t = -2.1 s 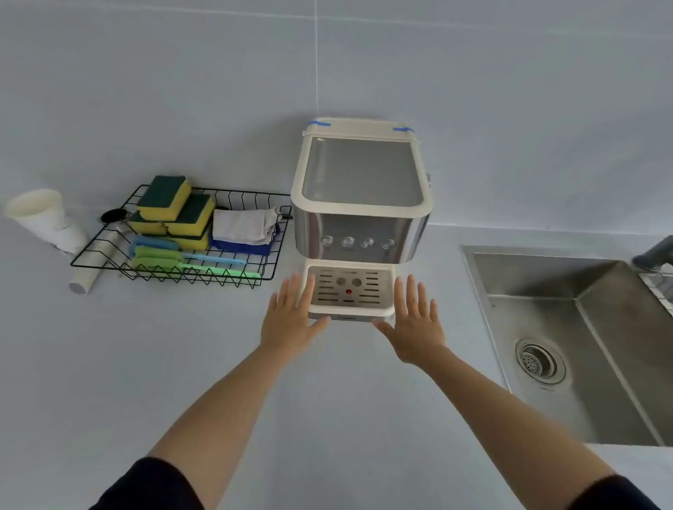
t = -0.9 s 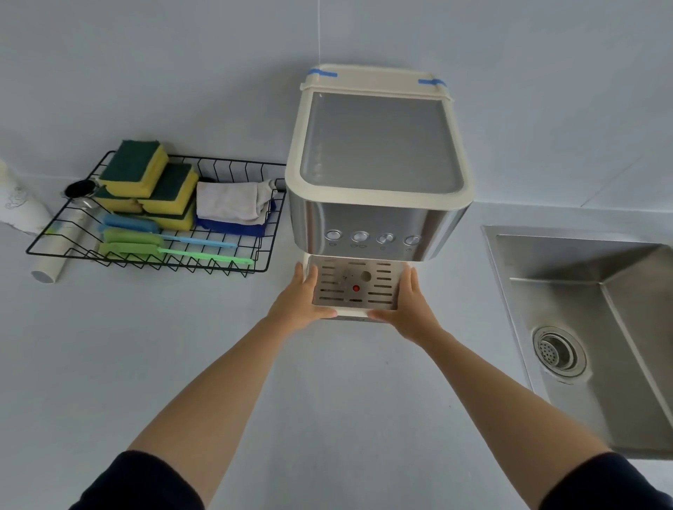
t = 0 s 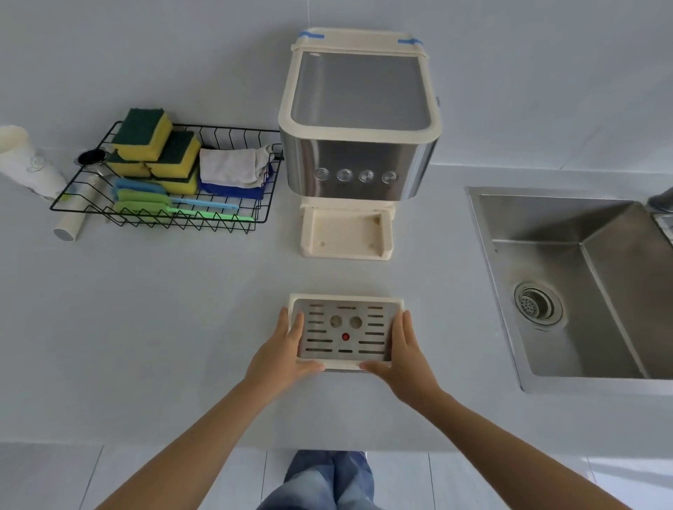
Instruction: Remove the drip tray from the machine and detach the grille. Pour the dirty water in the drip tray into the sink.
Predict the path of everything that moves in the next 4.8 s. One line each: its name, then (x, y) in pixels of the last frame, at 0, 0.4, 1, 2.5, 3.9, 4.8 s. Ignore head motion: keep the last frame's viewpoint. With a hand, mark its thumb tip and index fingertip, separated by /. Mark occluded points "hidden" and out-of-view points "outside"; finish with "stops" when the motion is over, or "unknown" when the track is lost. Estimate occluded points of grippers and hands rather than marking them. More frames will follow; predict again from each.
cream plastic drip tray with red float: (346, 332) (344, 355) (346, 354) (346, 354) (346, 354) (354, 337)
slotted metal grille: (346, 329) (344, 353) (344, 353) (438, 295) (442, 298) (442, 298)
left hand: (325, 360)/(300, 304) (322, 384)/(298, 324) (335, 378)/(339, 334) (429, 313)/(427, 287) (332, 370)/(306, 294) (315, 369)/(300, 279)
right hand: (358, 360)/(387, 301) (362, 384)/(387, 326) (355, 385)/(351, 342) (451, 317)/(444, 288) (384, 377)/(411, 307) (370, 381)/(411, 301)

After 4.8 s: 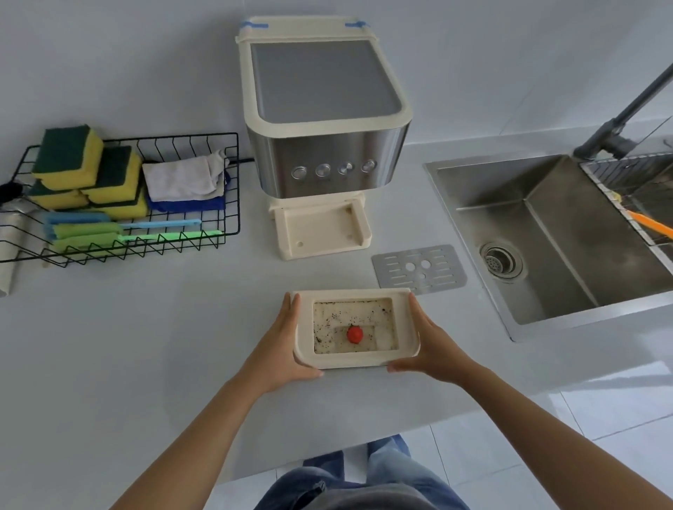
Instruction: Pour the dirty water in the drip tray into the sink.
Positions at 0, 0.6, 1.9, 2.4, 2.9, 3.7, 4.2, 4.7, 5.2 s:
cream plastic drip tray with red float: (355, 329) (422, 276) (582, 210) (570, 207) (567, 203) (564, 204) (568, 225) (573, 233) (597, 202)
left hand: (326, 370)/(291, 285) (393, 309)/(364, 229) (586, 232)/(554, 176) (569, 217)/(547, 172) (572, 178)/(530, 159) (577, 167)/(525, 181) (577, 189)/(530, 203) (579, 199)/(552, 213) (617, 165)/(541, 188)
right hand: (381, 368)/(402, 283) (454, 313)/(472, 242) (630, 234)/(607, 193) (628, 224)/(584, 199) (622, 210)/(581, 223) (598, 199)/(592, 211) (600, 218)/(610, 234) (605, 230)/(594, 244) (651, 193)/(642, 188)

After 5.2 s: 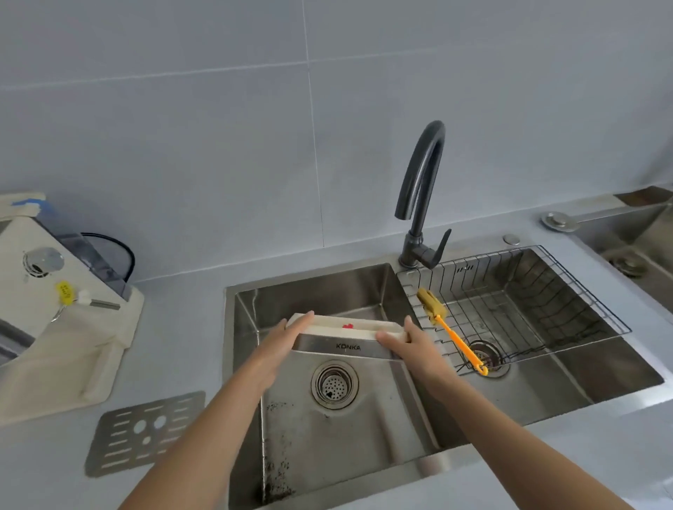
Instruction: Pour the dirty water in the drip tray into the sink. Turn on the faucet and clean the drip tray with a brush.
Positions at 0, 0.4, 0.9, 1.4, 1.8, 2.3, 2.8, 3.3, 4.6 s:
cream plastic drip tray with red float: (348, 335) (372, 320) (365, 312) (364, 291) (369, 291) (370, 295) (372, 296) (371, 300) (372, 308)
yellow sponge brush with orange handle: (450, 331) (450, 331) (450, 331) (450, 331) (450, 331) (450, 331) (450, 331) (450, 331) (487, 308)
left hand: (314, 308)/(300, 319) (325, 315)/(328, 320) (323, 310)/(323, 312) (323, 289)/(325, 289) (327, 289)/(330, 289) (330, 292)/(331, 294) (330, 294)/(332, 295) (327, 297)/(331, 298) (329, 302)/(332, 302)
right hand: (377, 331)/(401, 315) (404, 334)/(414, 287) (422, 286)/(425, 269) (436, 222)/(438, 237) (442, 239)/(441, 236) (442, 241)/(441, 239) (441, 244)/(440, 242) (439, 246)/(431, 249) (500, 318)/(480, 308)

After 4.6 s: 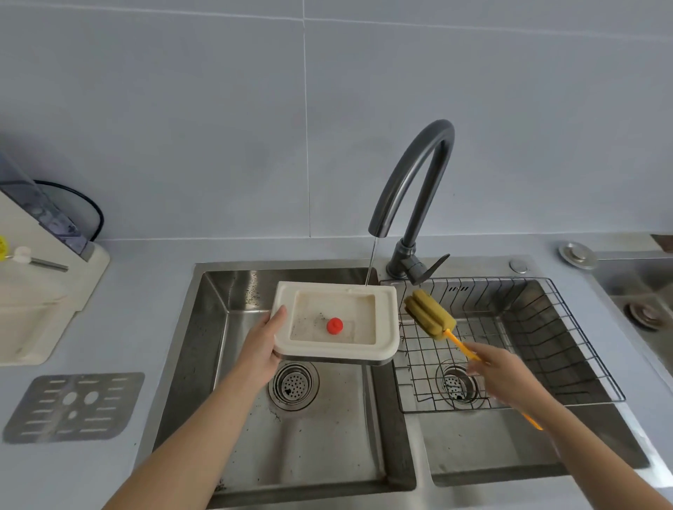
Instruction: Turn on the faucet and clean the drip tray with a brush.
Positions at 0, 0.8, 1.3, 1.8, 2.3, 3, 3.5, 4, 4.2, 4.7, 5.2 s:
cream plastic drip tray with red float: (335, 322) (361, 323) (378, 312) (391, 312) (371, 309) (351, 296) (329, 288) (319, 290) (318, 292) (367, 321) (378, 329)
yellow sponge brush with orange handle: (463, 348) (441, 325) (428, 306) (410, 296) (391, 306) (368, 300) (382, 300) (401, 304) (413, 293) (405, 287) (430, 294)
left hand: (288, 307)/(293, 306) (311, 306)/(319, 303) (327, 292)/(338, 289) (341, 276)/(355, 275) (322, 277)/(337, 277) (305, 267)/(316, 262) (284, 262)/(291, 254) (277, 268)/(282, 259) (277, 270)/(282, 261) (328, 274)/(337, 271) (344, 286)/(352, 277)
right hand: (475, 361)/(458, 343) (477, 327)/(434, 301) (460, 317)/(421, 282) (453, 308)/(408, 283) (433, 302)/(380, 290) (413, 297)/(361, 286) (422, 296)/(372, 288) (434, 297)/(393, 295) (445, 285)/(406, 286) (438, 288)/(392, 279) (471, 295)/(418, 278)

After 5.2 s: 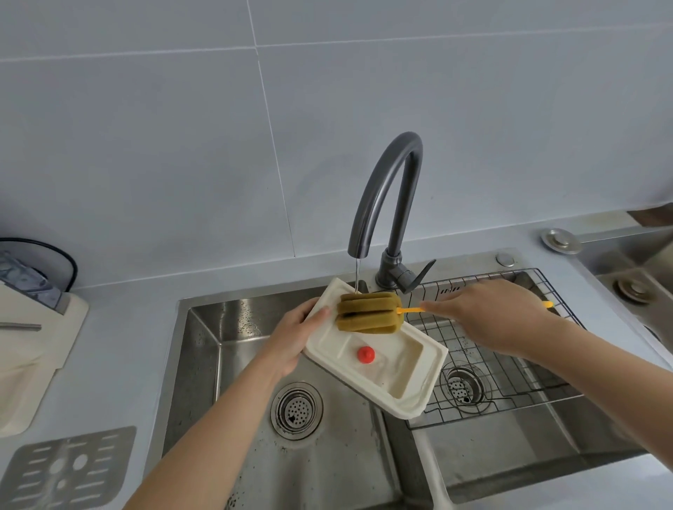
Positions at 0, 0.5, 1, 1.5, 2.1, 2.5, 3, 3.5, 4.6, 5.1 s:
cream plastic drip tray with red float: (372, 349) (337, 328) (324, 318) (317, 304) (317, 302) (356, 309) (387, 309) (358, 301) (317, 298) (305, 303)
yellow sponge brush with orange handle: (420, 309) (429, 326) (398, 307) (399, 318) (422, 322) (418, 303) (412, 306) (408, 316) (404, 321) (459, 324)
left hand: (332, 308)/(339, 298) (295, 306)/(299, 298) (280, 302)/(281, 291) (276, 288)/(273, 275) (275, 289)/(273, 274) (304, 292)/(310, 282) (334, 284)/(345, 274) (306, 281)/(312, 271) (272, 282)/(274, 271) (255, 295)/(257, 289)
right hand: (461, 303)/(405, 292) (459, 315)/(415, 307) (428, 306)/(389, 288) (424, 317)/(408, 319) (445, 314)/(429, 326) (452, 301)/(411, 298) (445, 306)/(408, 291) (446, 307)/(394, 298) (436, 316)/(406, 309) (481, 327)/(450, 316)

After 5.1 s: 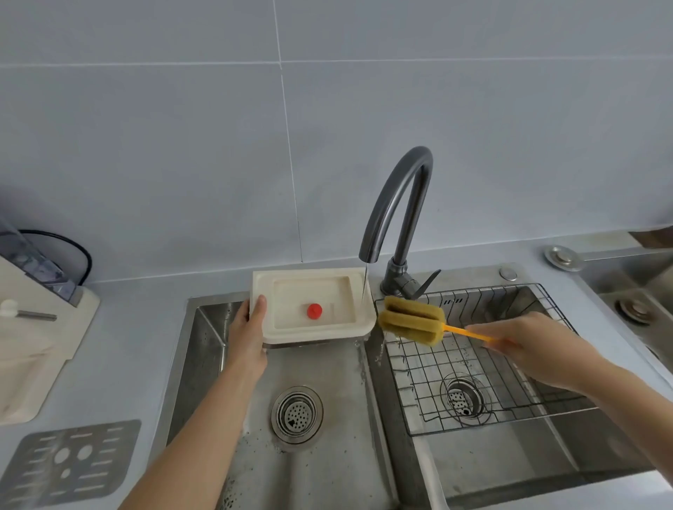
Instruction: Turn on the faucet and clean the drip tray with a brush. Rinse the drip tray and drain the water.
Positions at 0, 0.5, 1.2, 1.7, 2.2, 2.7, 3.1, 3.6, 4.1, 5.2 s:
cream plastic drip tray with red float: (313, 306) (322, 314) (326, 319) (335, 311) (338, 303) (332, 310) (329, 312) (328, 314) (312, 318) (309, 348)
yellow sponge brush with orange handle: (463, 332) (456, 364) (427, 377) (424, 370) stops
left hand: (265, 295)/(268, 290) (267, 301)/(273, 296) (273, 308)/(277, 304) (279, 300)/(287, 299) (284, 294)/(292, 289) (281, 301)/(287, 297) (278, 304)/(283, 300) (278, 307)/(282, 302) (258, 313)/(265, 305) (241, 319)/(272, 334)
right hand: (484, 335)/(454, 324) (466, 374)/(450, 367) (421, 379)/(420, 356) (394, 306)/(392, 294) (400, 300)/(395, 288) (429, 261)/(433, 272) (424, 251)/(423, 273) (413, 247)/(418, 265) (356, 299)/(355, 298) (363, 301)/(344, 311)

